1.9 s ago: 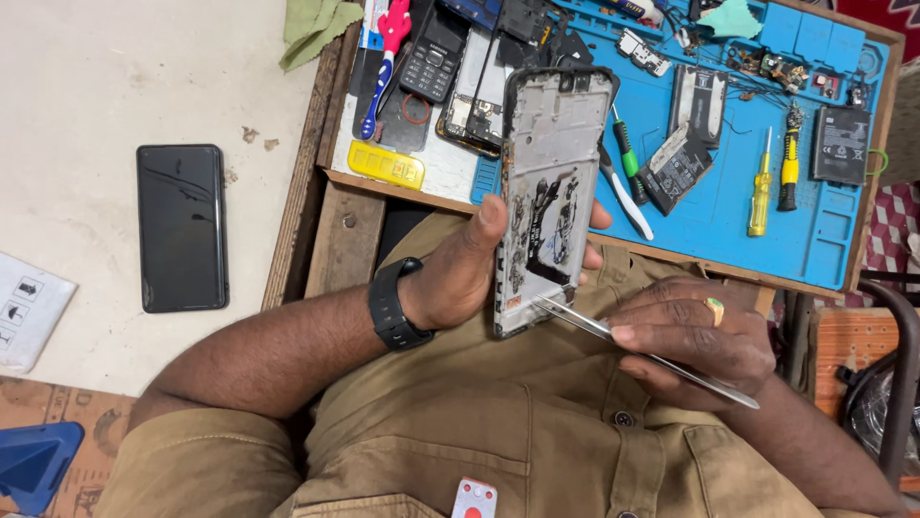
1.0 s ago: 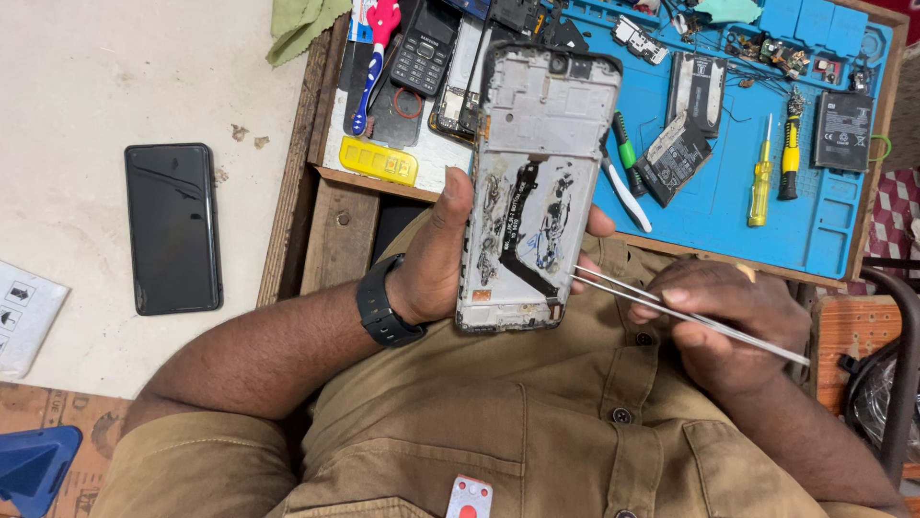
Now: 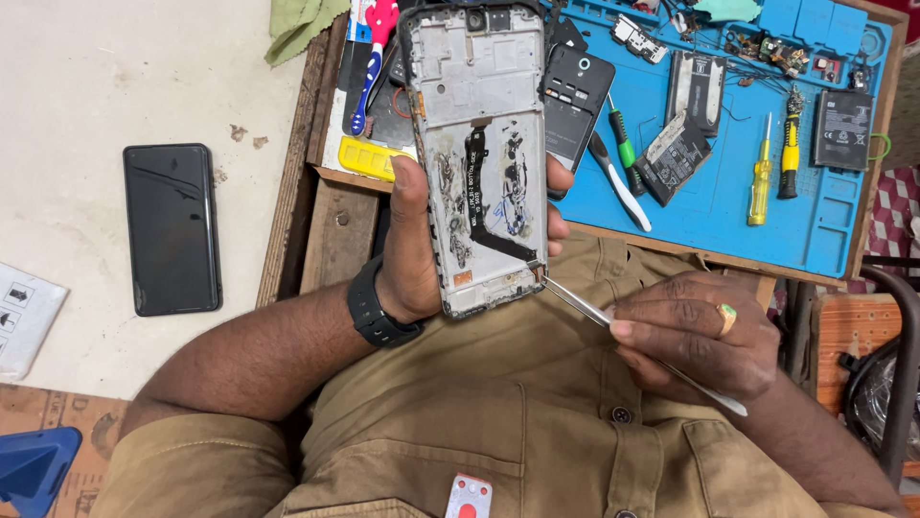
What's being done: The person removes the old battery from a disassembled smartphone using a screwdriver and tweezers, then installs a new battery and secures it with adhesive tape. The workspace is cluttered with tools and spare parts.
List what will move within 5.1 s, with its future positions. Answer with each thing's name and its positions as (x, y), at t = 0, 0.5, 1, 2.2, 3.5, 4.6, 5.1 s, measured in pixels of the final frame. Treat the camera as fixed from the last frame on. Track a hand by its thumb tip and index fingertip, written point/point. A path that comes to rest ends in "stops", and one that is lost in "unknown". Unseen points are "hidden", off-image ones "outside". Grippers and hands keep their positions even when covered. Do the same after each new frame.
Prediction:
disassembled smartphone frame with screen: (480, 161) (464, 164) (471, 168) (481, 173) (489, 191) (494, 155) (520, 173)
long metal tweezers: (644, 345) (633, 339) (613, 334) (642, 331) (681, 339) (696, 356) (708, 348)
left hand: (381, 163)/(539, 161) (375, 165)/(518, 143) (397, 166)/(528, 153) (447, 171)/(519, 115) (466, 201)/(532, 124) (430, 200)/(554, 161) (486, 285)/(548, 139)
right hand: (610, 335)/(615, 323) (604, 327)/(609, 306) (602, 330)/(606, 307) (602, 306)/(613, 283) (625, 316)/(640, 293) (634, 343)/(642, 311) (645, 344)/(647, 299)

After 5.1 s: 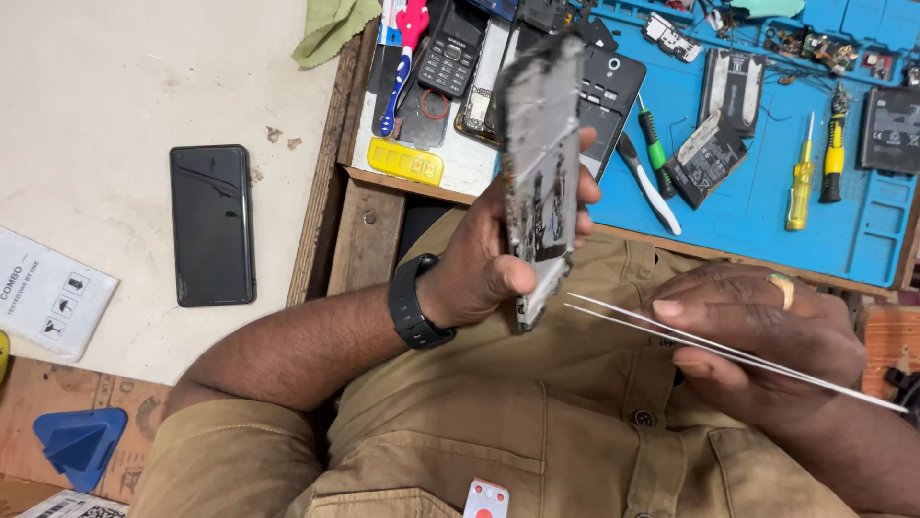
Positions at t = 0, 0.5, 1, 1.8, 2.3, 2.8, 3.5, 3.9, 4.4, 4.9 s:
disassembled smartphone frame with screen: (543, 180) (611, 224) (600, 216) (603, 221) (606, 220) (603, 216) (602, 218) (595, 212) (584, 195) (592, 231)
long metal tweezers: (733, 354) (768, 331) (744, 346) (741, 342) (733, 353) (730, 347) (731, 351) (723, 346) (700, 345) (758, 346)
left hand: (509, 286)/(573, 147) (605, 291)/(594, 174) (594, 282)/(583, 160) (592, 300)/(592, 164) (597, 305)/(592, 160) (601, 294)/(586, 160) (602, 297)/(587, 161) (601, 295)/(579, 152) (587, 276)/(556, 133) (570, 284)/(610, 189)
right hand: (669, 349)/(670, 304) (724, 316)/(727, 281) (689, 315)/(709, 279) (668, 331)/(688, 284) (664, 335)/(695, 289) (667, 308)/(693, 283) (664, 318)/(693, 286) (663, 301)/(688, 282) (640, 303)/(663, 284) (693, 336)/(727, 293)

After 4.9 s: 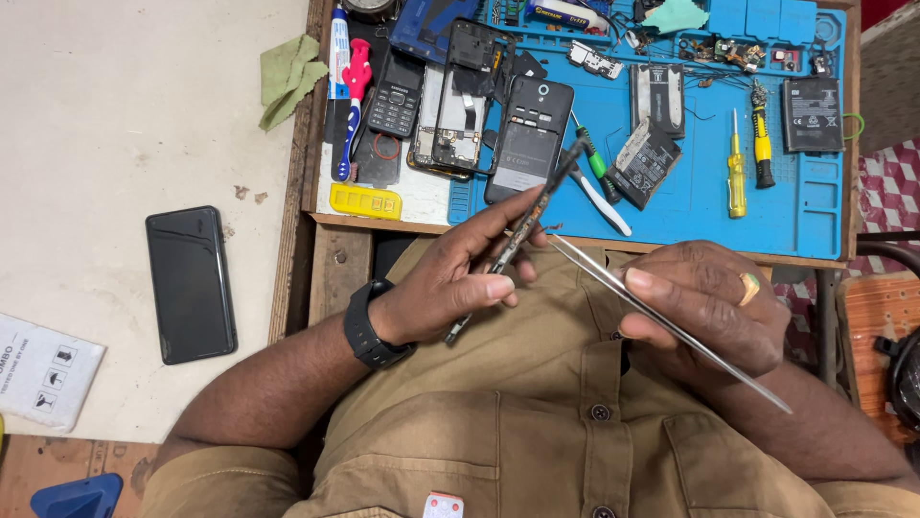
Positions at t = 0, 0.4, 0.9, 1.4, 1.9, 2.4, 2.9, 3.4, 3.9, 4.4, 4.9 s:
disassembled smartphone frame with screen: (520, 236) (538, 248) (548, 265) (551, 281) (545, 279) (520, 264) (506, 236) (543, 204) (533, 211) (523, 228) (522, 227)
long metal tweezers: (668, 324) (710, 323) (765, 348) (793, 357) (813, 274) (787, 118) (744, 239) (666, 216) (641, 228) (631, 226) (632, 240)
left hand: (502, 289)/(536, 195) (510, 310)/(547, 203) (514, 345)/(554, 219) (513, 359)/(564, 241) (509, 344)/(563, 243) (465, 290)/(546, 271) (447, 247)/(552, 232) (505, 218)/(582, 194) (494, 231)/(567, 207) (485, 238)/(560, 210) (479, 230)/(556, 222)
right hand: (614, 322)/(634, 277) (656, 320)/(691, 286) (703, 346)/(720, 315) (724, 360)/(725, 323) (740, 296)/(729, 263) (677, 167)/(694, 158) (662, 224)/(672, 207) (640, 219)/(650, 204) (617, 234)/(618, 223) (600, 234)/(603, 223) (591, 251)/(596, 239)

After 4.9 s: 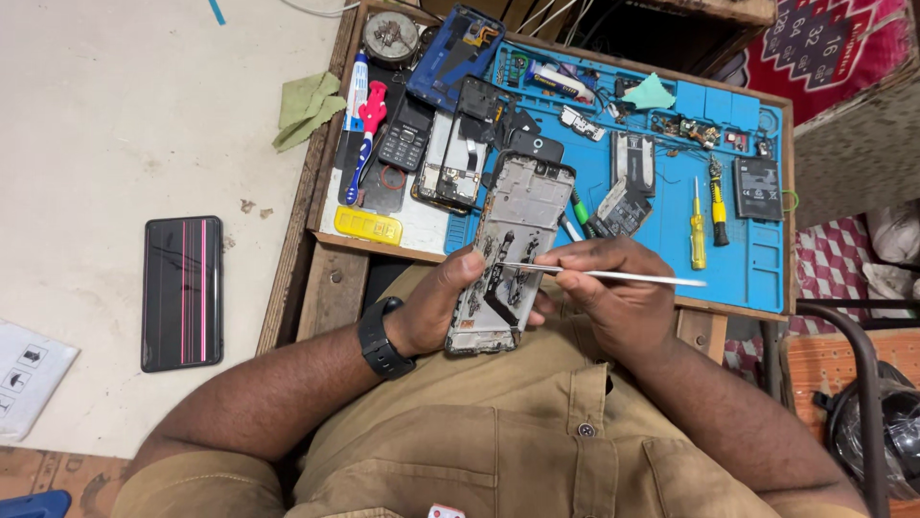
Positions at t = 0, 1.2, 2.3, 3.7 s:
disassembled smartphone frame with screen: (509, 255) (465, 215) (511, 257) (468, 216)
long metal tweezers: (604, 273) (631, 334) (596, 324) (629, 327)
left hand: (472, 253)/(537, 254) (410, 211)/(514, 199) (475, 261)/(539, 262) (411, 201)/(509, 194)
right hand: (568, 280)/(573, 270) (576, 328)/(593, 311) (543, 309)/(555, 295) (582, 336)/(595, 311)

